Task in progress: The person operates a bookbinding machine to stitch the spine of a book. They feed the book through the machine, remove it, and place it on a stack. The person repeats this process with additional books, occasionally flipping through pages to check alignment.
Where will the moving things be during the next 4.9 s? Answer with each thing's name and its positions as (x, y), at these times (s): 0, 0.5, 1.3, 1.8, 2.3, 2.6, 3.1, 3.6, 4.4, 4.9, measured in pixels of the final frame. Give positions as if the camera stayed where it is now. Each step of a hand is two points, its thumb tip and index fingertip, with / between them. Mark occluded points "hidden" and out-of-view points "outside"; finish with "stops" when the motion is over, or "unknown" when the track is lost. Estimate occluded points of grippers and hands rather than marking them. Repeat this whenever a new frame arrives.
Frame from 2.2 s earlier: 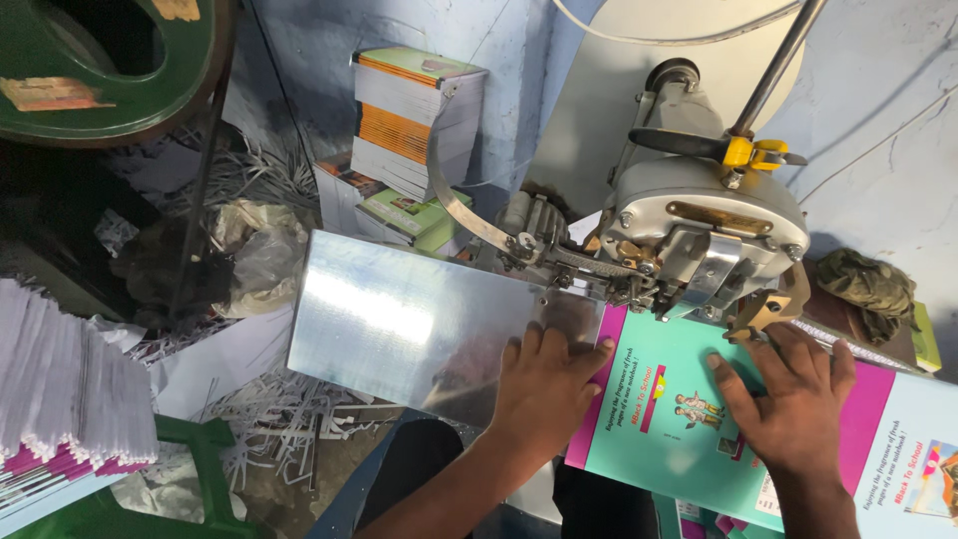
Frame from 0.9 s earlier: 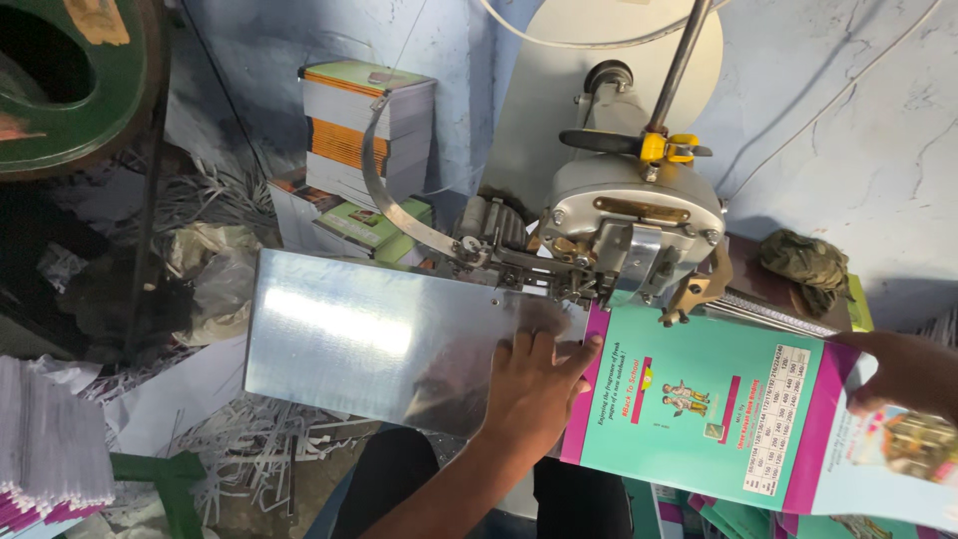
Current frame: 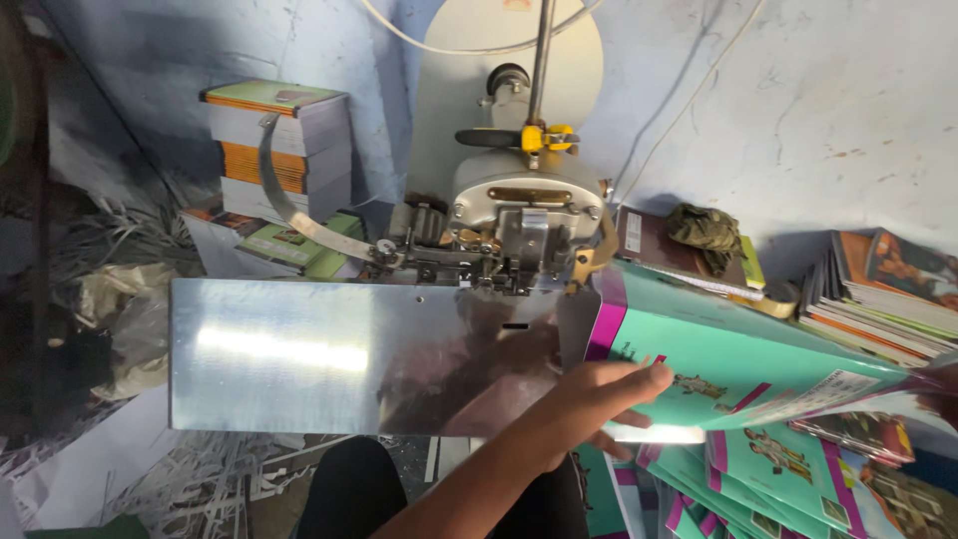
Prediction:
teal and purple notebook: (801, 370) (923, 331) (843, 370) (866, 371) outside (924, 460) outside (837, 527) stops
left hand: (654, 373)/(652, 375) (741, 300)/(724, 322) (678, 334)/(679, 325) (718, 362)/(705, 355) (667, 369)/(630, 350) (654, 373)/(626, 348) (653, 382)/(625, 356) (645, 375)/(617, 351) (478, 366)/(466, 333) (387, 377)/(358, 345)
right hand: (894, 393)/(893, 381) outside (892, 440)/(864, 397) (912, 441)/(882, 401) outside outside/(949, 523) outside/(875, 538) (837, 448)/(855, 408) (589, 363)/(598, 321) (467, 359)/(451, 333)

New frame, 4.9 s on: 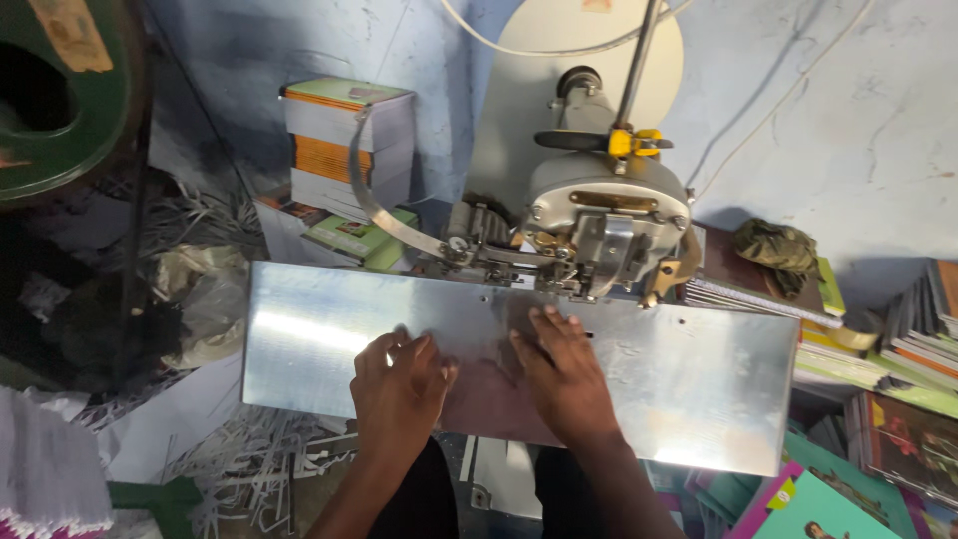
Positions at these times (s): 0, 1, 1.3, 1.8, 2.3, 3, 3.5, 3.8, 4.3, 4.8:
left hand: (449, 372)/(424, 337) (263, 393)/(232, 357) (125, 438)/(80, 402) outside outside outside outside outside (120, 421)/(87, 392) (122, 421)/(81, 388)
right hand: (532, 361)/(517, 333) (347, 318)/(355, 263) (348, 321)/(359, 268) (343, 326)/(355, 274) (347, 327)/(362, 276) (354, 324)/(365, 272) (357, 317)/(375, 270) (299, 310)/(326, 272) (170, 332)/(160, 352) (162, 346)/(146, 336)

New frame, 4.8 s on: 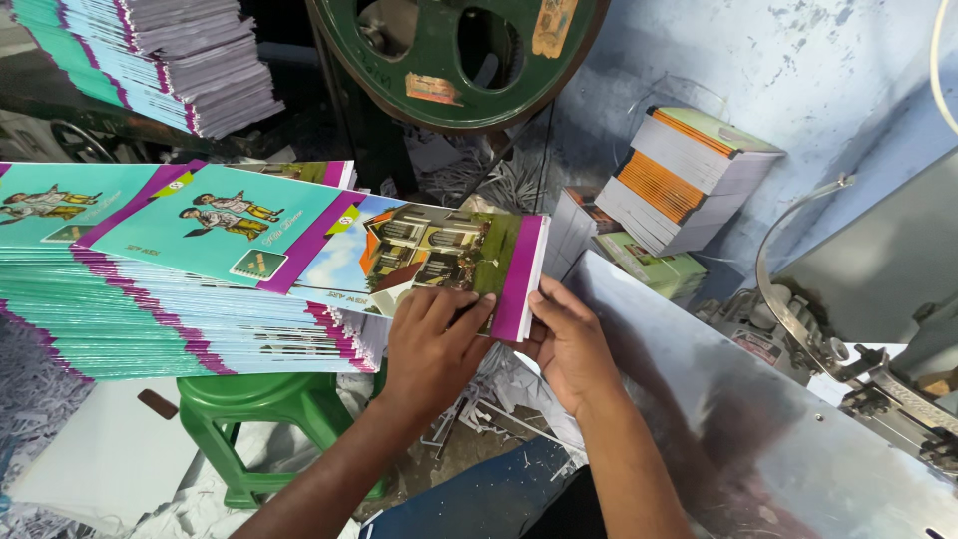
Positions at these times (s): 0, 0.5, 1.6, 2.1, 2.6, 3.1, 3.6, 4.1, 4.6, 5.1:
teal and purple notebook: (311, 243) (319, 247) (334, 248) (334, 248) (333, 250) stops
left hand: (491, 334)/(492, 296) (483, 273)/(473, 261) (460, 209)/(464, 192) (469, 214)/(474, 191) (470, 218)/(471, 195) (471, 225)/(478, 199) (473, 232)/(480, 203) (474, 237)/(479, 204) (471, 236)/(479, 206) (442, 225)/(450, 200)
right hand: (537, 293)/(518, 275) (545, 313)/(535, 288) (555, 318)/(543, 292) (560, 308)/(550, 291) (561, 306)/(544, 304) (562, 304)/(543, 304) (560, 309)/(548, 314) (560, 298)/(545, 319) (570, 283)/(549, 324) (550, 308)/(541, 310)

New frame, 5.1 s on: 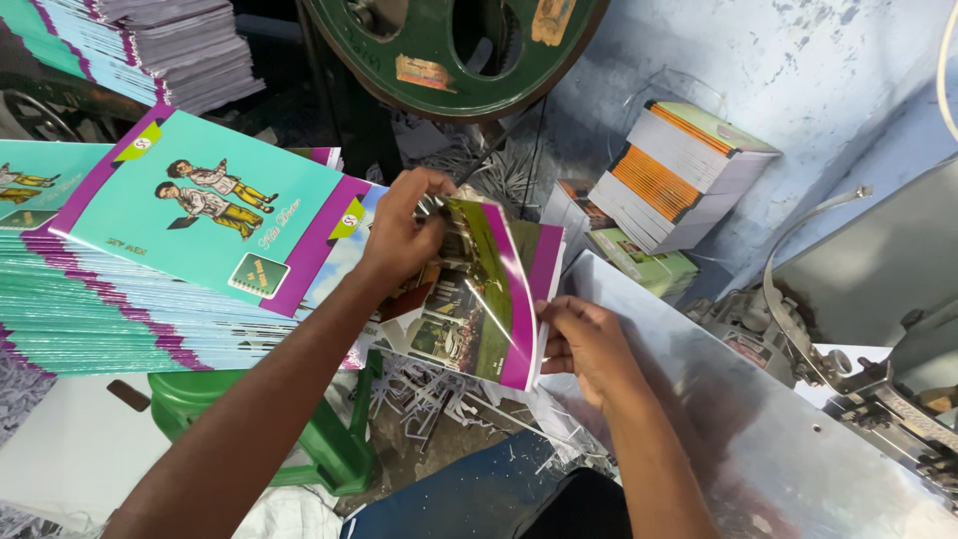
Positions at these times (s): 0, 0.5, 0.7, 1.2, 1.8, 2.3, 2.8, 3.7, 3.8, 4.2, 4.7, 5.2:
teal and purple notebook: (314, 247) (319, 246) (316, 243) (292, 206) (273, 206) (241, 209) (104, 234) (44, 269) (44, 269) (82, 259) (118, 256) (148, 239)
teal and purple notebook: (539, 255) (541, 276) (542, 271) (524, 267) (483, 288) (437, 286) (312, 202) (279, 197) stops
left hand: (436, 219)/(445, 193) (436, 214)/(448, 203) (435, 207)/(444, 193) (429, 193)/(415, 167) (459, 348)/(437, 259) (364, 340)/(349, 305) (278, 342)/(274, 358) (287, 361)/(291, 359) (290, 370)/(297, 360) (308, 353)/(316, 339) (317, 360)/(319, 344) (321, 364)/(309, 337)
right hand: (545, 309)/(536, 311) (530, 310)/(516, 316) (527, 315)/(512, 316) (500, 302)/(486, 298) (450, 301)/(438, 302) (400, 315)/(402, 322) (407, 303)/(406, 320) (388, 302)/(386, 316) (388, 302)/(387, 317) (389, 307)/(393, 324) (376, 327)/(379, 374) (377, 329)/(370, 355)

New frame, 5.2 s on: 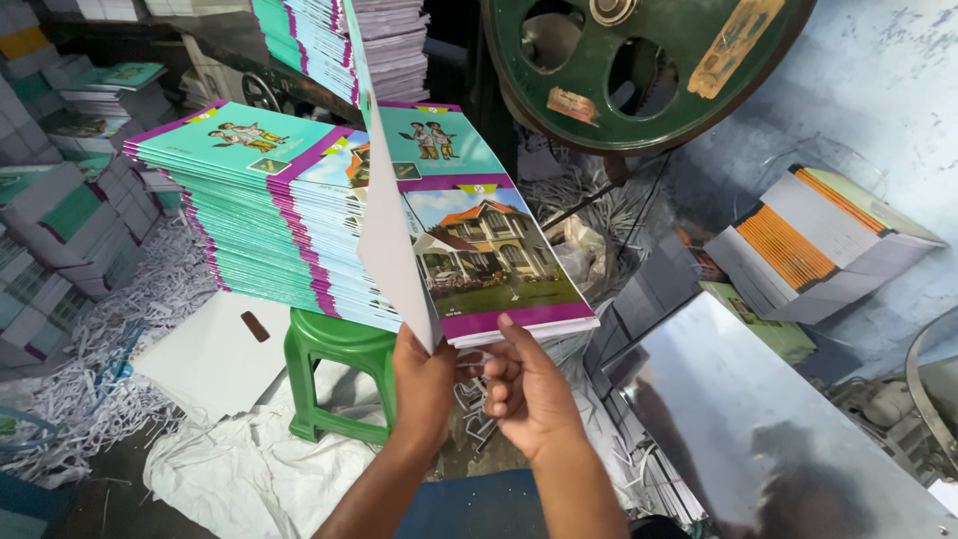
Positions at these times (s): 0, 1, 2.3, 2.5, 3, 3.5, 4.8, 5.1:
teal and purple notebook: (385, 202) (447, 194) (217, 216) (164, 244) (161, 421) (316, 450) stops
teal and purple notebook: (454, 192) (569, 317) (416, 187) (413, 185) (404, 186) (409, 191) (428, 218) (426, 221)
left hand: (450, 340)/(446, 314) (450, 348)/(437, 296) (204, 337)/(225, 326) (167, 370)/(186, 361) (199, 449)/(198, 450) (281, 303)/(275, 293) (537, 250)/(543, 225) (537, 232)/(533, 209)
right hand: (507, 321)/(492, 343) (535, 312)/(529, 309) (503, 309)/(509, 301) (501, 307)/(506, 297) (494, 307)/(498, 299) (514, 310)/(514, 304) (573, 330)/(569, 319) (581, 324)/(614, 295)

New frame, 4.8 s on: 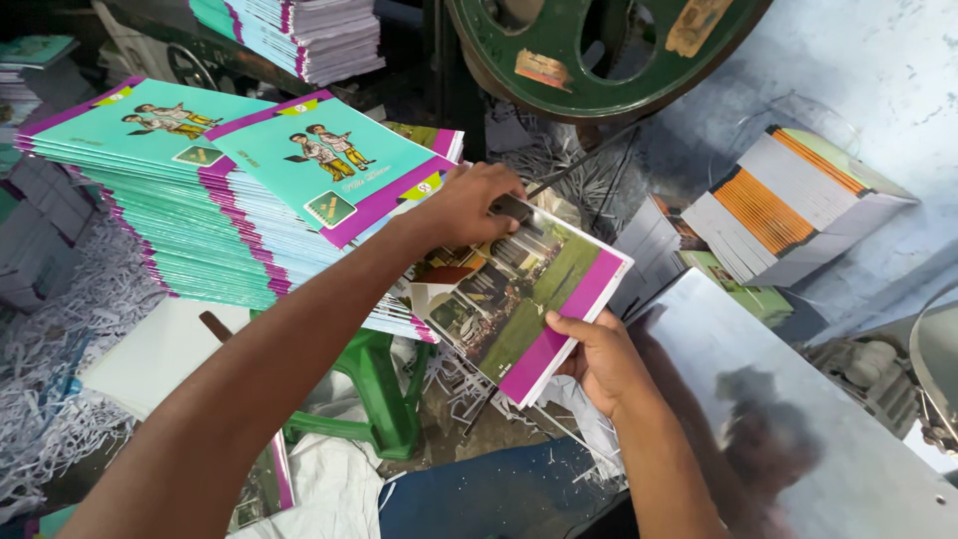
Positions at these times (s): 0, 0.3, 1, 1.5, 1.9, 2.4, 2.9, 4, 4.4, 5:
teal and purple notebook: (389, 202) (386, 206) (450, 232) (508, 274) (526, 287) (530, 294) (565, 265) (569, 268) (560, 261) (569, 231)
left hand: (511, 231)/(516, 203) (510, 211)/(504, 186) (572, 224)/(567, 203) (506, 188)/(480, 184) (441, 131)/(405, 137) (403, 141)/(381, 129) (350, 99)/(383, 111) (421, 119)/(417, 94) (416, 110)/(411, 85) (451, 55)/(445, 35)
right hand: (554, 316)/(548, 303) (563, 310)/(596, 277) (634, 358)/(624, 345) (719, 416)/(708, 401) (740, 435)/(723, 419) (738, 439)/(725, 425) (750, 435)/(741, 430) (798, 478)/(789, 466) (775, 507)/(758, 467) (775, 445)/(761, 430)

